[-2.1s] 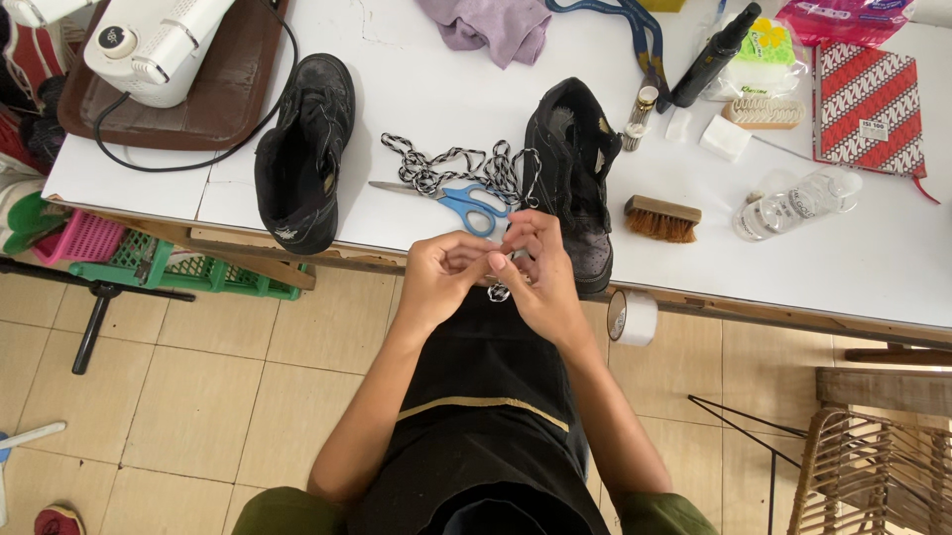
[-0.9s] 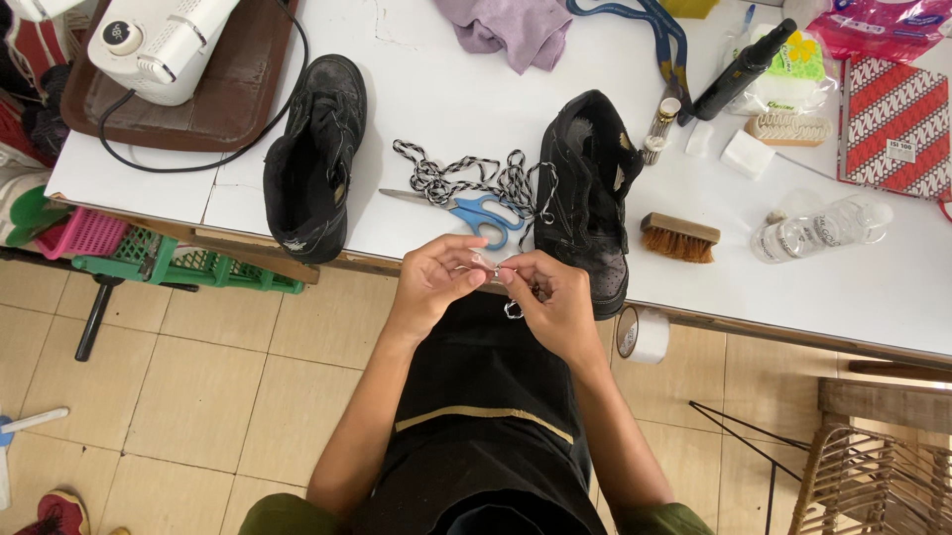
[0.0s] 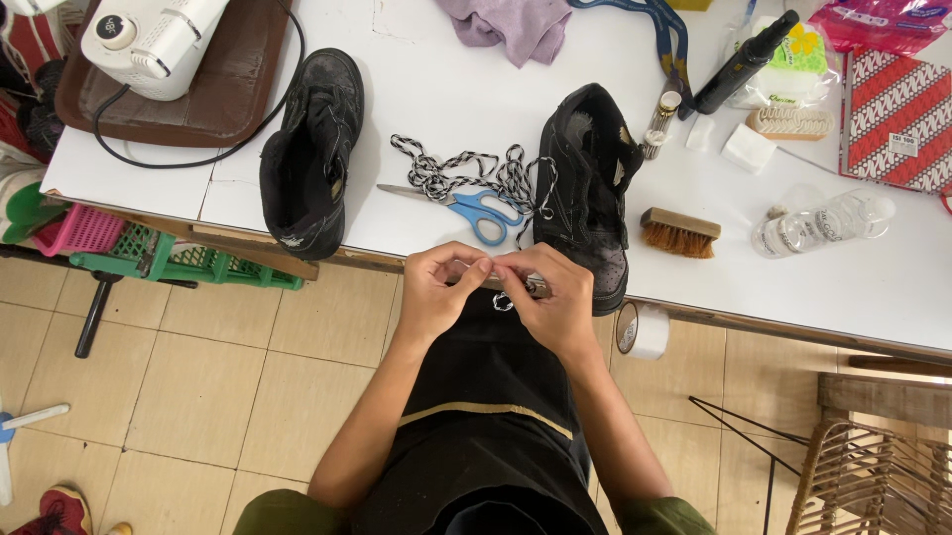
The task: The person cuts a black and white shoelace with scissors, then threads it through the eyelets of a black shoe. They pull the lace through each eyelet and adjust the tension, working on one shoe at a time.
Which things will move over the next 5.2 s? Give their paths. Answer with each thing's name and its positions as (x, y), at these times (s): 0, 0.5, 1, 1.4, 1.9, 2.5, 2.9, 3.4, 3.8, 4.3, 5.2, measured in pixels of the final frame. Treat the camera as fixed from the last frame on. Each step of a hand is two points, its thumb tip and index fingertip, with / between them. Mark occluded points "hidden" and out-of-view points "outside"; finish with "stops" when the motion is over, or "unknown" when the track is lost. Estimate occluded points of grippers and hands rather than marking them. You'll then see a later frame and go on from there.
black and white shoelace: (509, 288) (507, 295) (510, 297) (509, 297) (507, 295) (503, 287) (530, 289) (508, 309) (514, 330) (502, 374) (500, 363)
left hand: (495, 262)/(494, 257) (492, 262)/(497, 262) (493, 263)/(501, 268) (495, 266)/(502, 276) (500, 265)/(501, 272) (451, 274)/(439, 226) (459, 291)/(466, 283) (439, 307)/(444, 308) (491, 352)/(502, 353) (510, 370)/(516, 328) (508, 373)/(498, 351)
right hand: (497, 263)/(493, 261) (499, 267)/(488, 270) (504, 271)/(496, 274) (498, 279)/(497, 267) (503, 273)/(503, 273) (495, 284)/(487, 280) (517, 304)/(520, 295) (541, 326)/(540, 308) (485, 344)/(478, 334) (492, 367)/(484, 361) (477, 348)/(473, 344)

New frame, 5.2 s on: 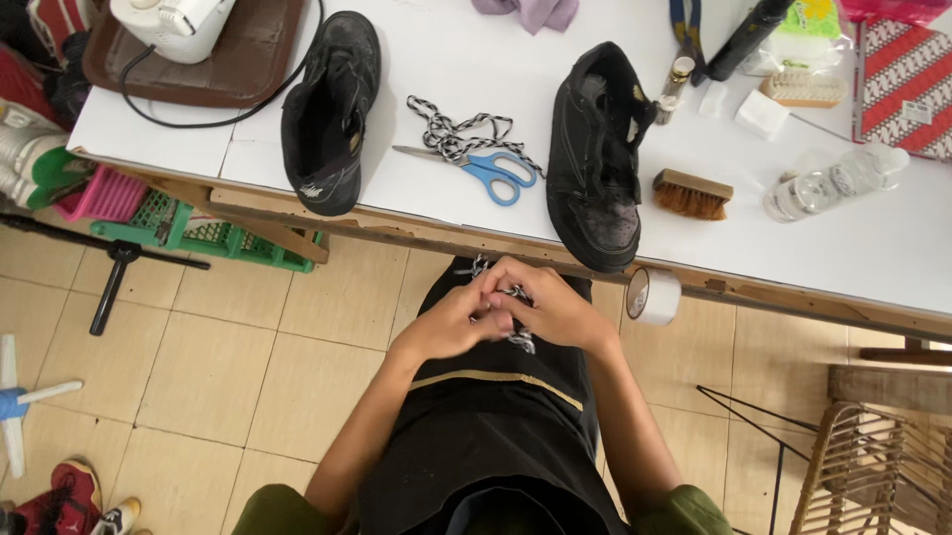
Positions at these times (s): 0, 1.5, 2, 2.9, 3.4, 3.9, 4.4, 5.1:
black and white shoelace: (512, 312) (473, 309) (448, 319) (431, 309) (435, 310) (438, 307) (434, 304) (465, 295)
left hand: (519, 323)/(509, 304) (472, 286)/(483, 275) (453, 292)/(458, 284) (421, 256)/(421, 250) (434, 250)/(432, 244) (424, 238)/(425, 233) (409, 236)/(412, 232) (470, 251)/(471, 238)
right hand: (490, 296)/(485, 291) (477, 294)/(483, 309) (455, 280)/(453, 279) (450, 244)/(463, 239) (446, 251)/(459, 230) (446, 258)/(454, 239) (439, 235)/(435, 232) (473, 266)/(483, 267)

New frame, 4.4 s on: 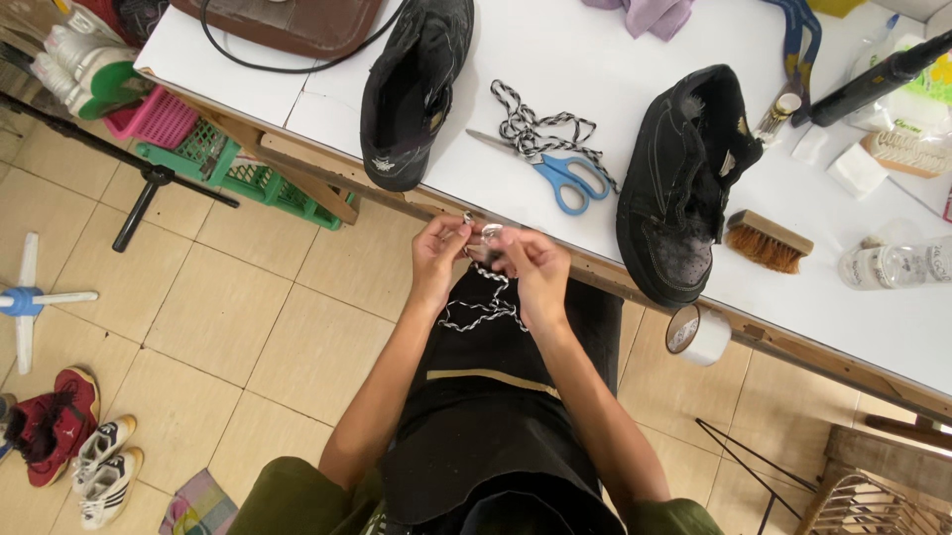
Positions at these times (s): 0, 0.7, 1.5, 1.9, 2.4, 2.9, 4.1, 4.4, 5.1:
black and white shoelace: (483, 300) (527, 303) (536, 303) (536, 303) (538, 305) (537, 299) (544, 302) stops
left hand: (471, 225)/(474, 221) (539, 257)/(541, 244) (555, 272)/(547, 248) (555, 271)/(546, 251) (553, 269)/(542, 250) (547, 264)/(529, 269) (571, 291)/(567, 283) (575, 295)/(573, 287) (573, 295)/(575, 290)
right hand: (505, 232)/(502, 228) (543, 276)/(554, 279) (562, 266)/(575, 269) (558, 268)/(570, 269) (560, 269)/(573, 268) (564, 272)/(574, 249) (574, 286)/(584, 270) (579, 290)/(591, 283) (583, 296)/(581, 294)

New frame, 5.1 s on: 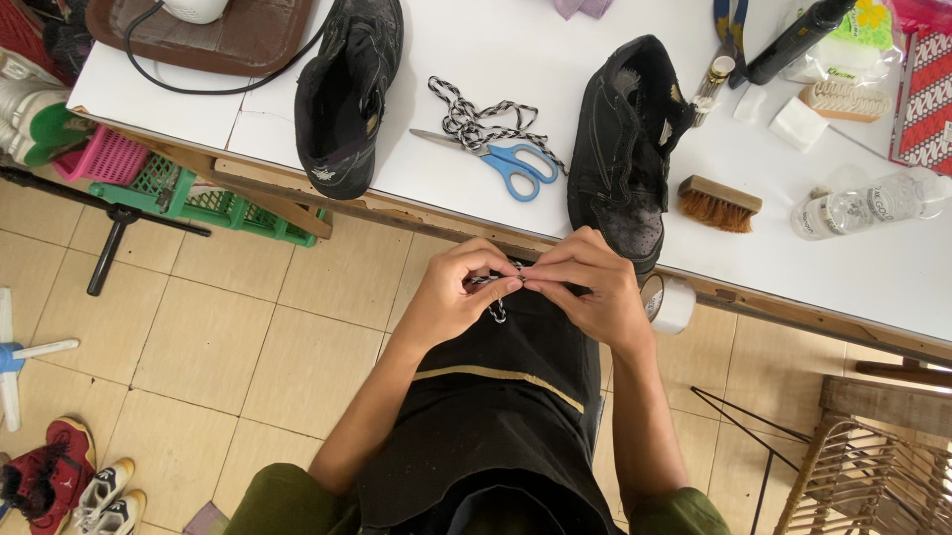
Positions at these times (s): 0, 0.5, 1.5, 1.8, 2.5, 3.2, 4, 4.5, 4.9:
black and white shoelace: (495, 290) (496, 284) (503, 294) (504, 294) (501, 292) (509, 300) stops
left hand: (520, 279)/(521, 274) (520, 276)/(522, 262) (518, 271)/(516, 272) (520, 274)/(518, 274) (527, 277)/(523, 278) (525, 291)/(522, 293) (526, 297)/(524, 301) (525, 301)/(519, 319) (531, 300)/(525, 314)
right hand: (527, 279)/(524, 278) (526, 270)/(530, 269) (528, 270)/(533, 266) (528, 270)/(538, 271) (529, 280)/(526, 274) (528, 290)/(528, 277) (533, 296)/(531, 292) stops

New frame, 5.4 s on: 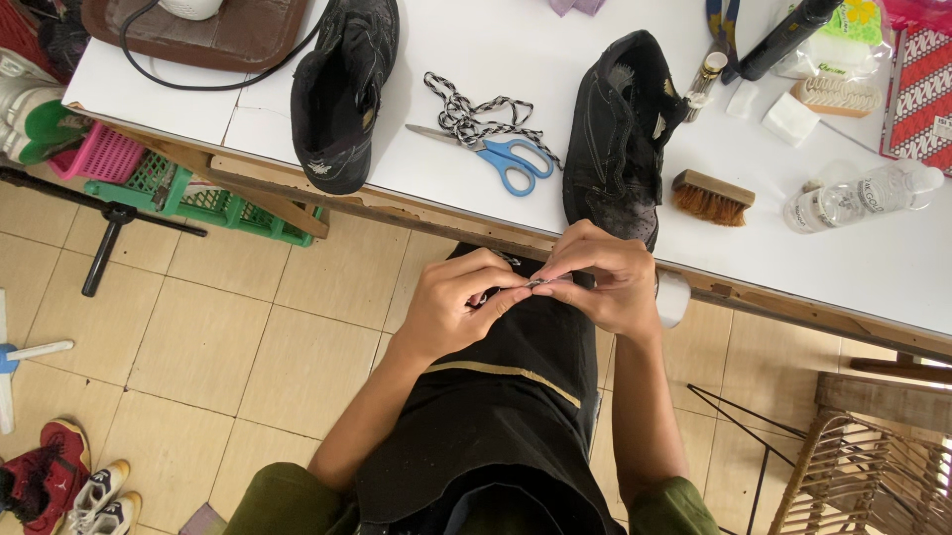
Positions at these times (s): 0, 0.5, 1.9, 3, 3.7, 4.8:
black and white shoelace: (506, 291) (510, 293) (504, 288) (501, 289) (510, 281) (527, 284)
right hand: (533, 290)/(543, 276) (536, 290)/(539, 270) (529, 288)/(536, 278) (535, 281)/(548, 274) (526, 292)/(537, 266) (546, 264)/(554, 262)

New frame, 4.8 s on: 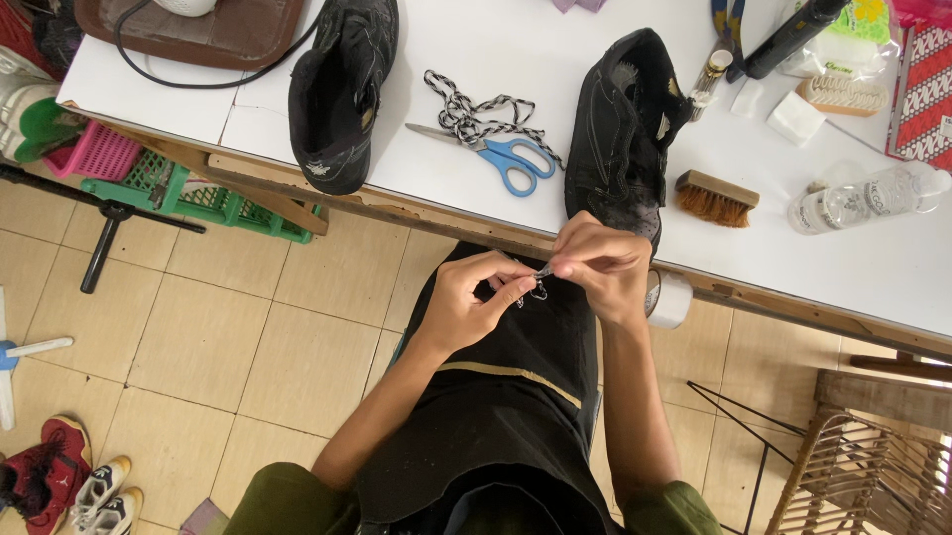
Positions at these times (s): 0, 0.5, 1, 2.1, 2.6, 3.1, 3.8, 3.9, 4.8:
left hand: (534, 280)/(536, 278) (526, 270)/(532, 270) (532, 270)/(540, 279) (525, 260)/(528, 275) (525, 260)/(528, 276) (515, 258)/(524, 272) (526, 266)/(531, 257) (527, 266)/(531, 259) (531, 269)/(531, 271)
right hand: (548, 268)/(555, 266) (530, 290)/(543, 223) (529, 271)/(540, 258) (522, 275)/(531, 233) (538, 251)/(533, 246) (548, 244)/(544, 242) (537, 261)/(549, 230) (532, 263)/(548, 215) (537, 261)/(542, 246)

